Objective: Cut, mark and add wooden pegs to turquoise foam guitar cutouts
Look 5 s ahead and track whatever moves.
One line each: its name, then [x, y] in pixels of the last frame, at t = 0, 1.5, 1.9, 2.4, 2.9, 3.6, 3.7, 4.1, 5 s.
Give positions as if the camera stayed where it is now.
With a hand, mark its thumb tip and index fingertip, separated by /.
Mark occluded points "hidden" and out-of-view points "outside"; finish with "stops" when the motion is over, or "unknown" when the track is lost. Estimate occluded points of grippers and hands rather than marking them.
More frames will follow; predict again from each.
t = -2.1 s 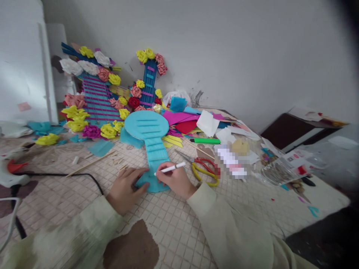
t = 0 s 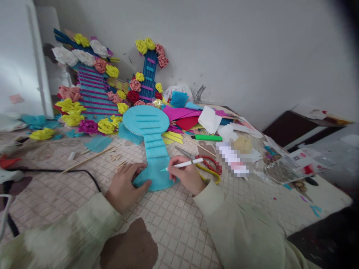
white marker pen: [183, 164] [180, 167] [180, 167] [180, 168] [179, 167] [206, 150] [206, 151] [204, 155] [186, 171]
left hand: [149, 180]/[146, 168] [151, 180]/[146, 167] [152, 180]/[146, 167] [151, 180]/[145, 167] [152, 179]/[146, 167] [147, 180]/[143, 165] [153, 190]/[156, 176] [172, 211]/[174, 192] [170, 211]/[173, 194]
right hand: [169, 167]/[171, 168] [165, 176]/[167, 175] [165, 176]/[166, 175] [165, 176]/[165, 175] [165, 175]/[166, 175] [197, 147]/[198, 149] [196, 148]/[198, 150] [188, 156]/[191, 158] [171, 176]/[172, 176]

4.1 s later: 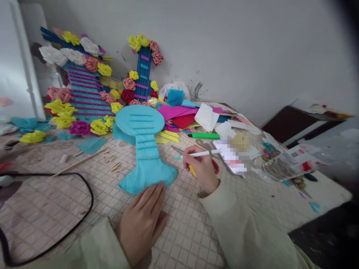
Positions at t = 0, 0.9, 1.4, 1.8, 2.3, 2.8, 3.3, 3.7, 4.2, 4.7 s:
white marker pen: [199, 155] [180, 171] [180, 171] [180, 171] [181, 170] [188, 164] [189, 165] [185, 167] stops
right hand: [182, 156]/[185, 158] [166, 177]/[167, 176] [166, 176]/[166, 176] [166, 175]/[166, 175] [166, 176]/[167, 176] [172, 165]/[173, 167] [172, 164]/[174, 164] [170, 168]/[170, 169] stops

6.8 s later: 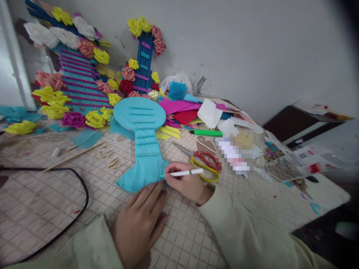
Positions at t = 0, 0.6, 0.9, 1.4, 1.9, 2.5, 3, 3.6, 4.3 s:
white marker pen: [182, 173] [189, 168] [190, 165] [188, 165] [186, 169] [170, 179] [170, 179] [170, 179] [193, 160]
right hand: [167, 177]/[166, 178] [170, 171]/[170, 171] [173, 166]/[173, 167] [172, 167]/[171, 167] [168, 170]/[167, 170] [157, 182]/[154, 183] [157, 180]/[154, 183] [158, 180]/[155, 183] [178, 158]/[178, 159]

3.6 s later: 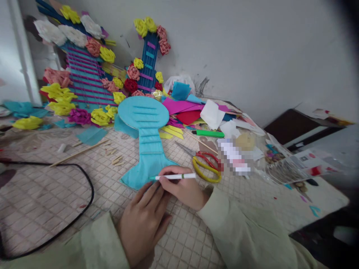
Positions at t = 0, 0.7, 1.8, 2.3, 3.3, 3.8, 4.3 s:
turquoise foam guitar cutout: [149, 135] [149, 135] [149, 134] [149, 136] [194, 180] [208, 197] [156, 151]
white marker pen: [174, 177] [197, 159] [190, 166] [191, 172] hidden hidden [218, 145]
left hand: [172, 214]/[172, 195] [170, 214]/[173, 194] [139, 179]/[141, 164] [132, 172]/[137, 156] unknown
right hand: [162, 178]/[159, 180] [182, 157]/[182, 158] [181, 159]/[175, 149] [180, 167]/[174, 160] [341, 179]/[317, 160] [263, 89]/[252, 90] [202, 146]/[198, 137]

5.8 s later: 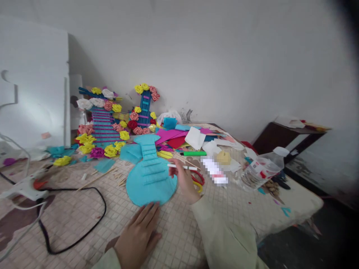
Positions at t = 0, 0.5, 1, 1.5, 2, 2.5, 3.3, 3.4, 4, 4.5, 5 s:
white marker pen: [182, 167] [160, 184] [161, 187] [161, 188] [160, 188] [161, 188] [161, 187] [161, 187] [161, 187] [161, 187] [165, 182]
left hand: [159, 232]/[163, 210] [167, 233]/[167, 208] [163, 233]/[170, 215] [165, 231]/[169, 214] [165, 231]/[169, 214] [167, 232]/[169, 214] [169, 233]/[170, 214] [168, 234]/[169, 215] [168, 231]/[169, 214] stops
right hand: [177, 160]/[168, 163] [149, 189]/[150, 188] [152, 190]/[152, 191] [152, 191]/[151, 193] [152, 191]/[151, 194] [152, 190]/[152, 192] [153, 190]/[152, 192] [153, 189]/[152, 192] [152, 189]/[152, 192] [153, 189]/[152, 191] [157, 181]/[156, 185]

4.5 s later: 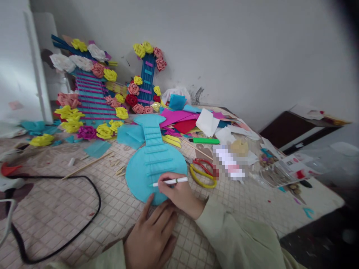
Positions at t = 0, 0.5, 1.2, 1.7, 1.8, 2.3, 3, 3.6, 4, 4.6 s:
white marker pen: [170, 182] [177, 177] [182, 178] [180, 178] [180, 178] [179, 178] [180, 177] [204, 159] [194, 175] [190, 176]
left hand: [179, 237]/[180, 215] [179, 237]/[180, 215] [169, 223]/[176, 201] [171, 224]/[177, 201] [170, 224]/[177, 201] [171, 225]/[177, 201] [170, 224]/[177, 201] [170, 220]/[175, 200] [172, 213]/[174, 194] [170, 214]/[174, 194]
right hand: [159, 184]/[158, 187] [165, 176]/[165, 180] [170, 179]/[169, 181] [168, 182]/[168, 183] [168, 182]/[168, 183] [168, 181]/[168, 183] [168, 181]/[168, 183] [200, 156]/[200, 158] [179, 175]/[179, 175] [176, 179]/[177, 180]

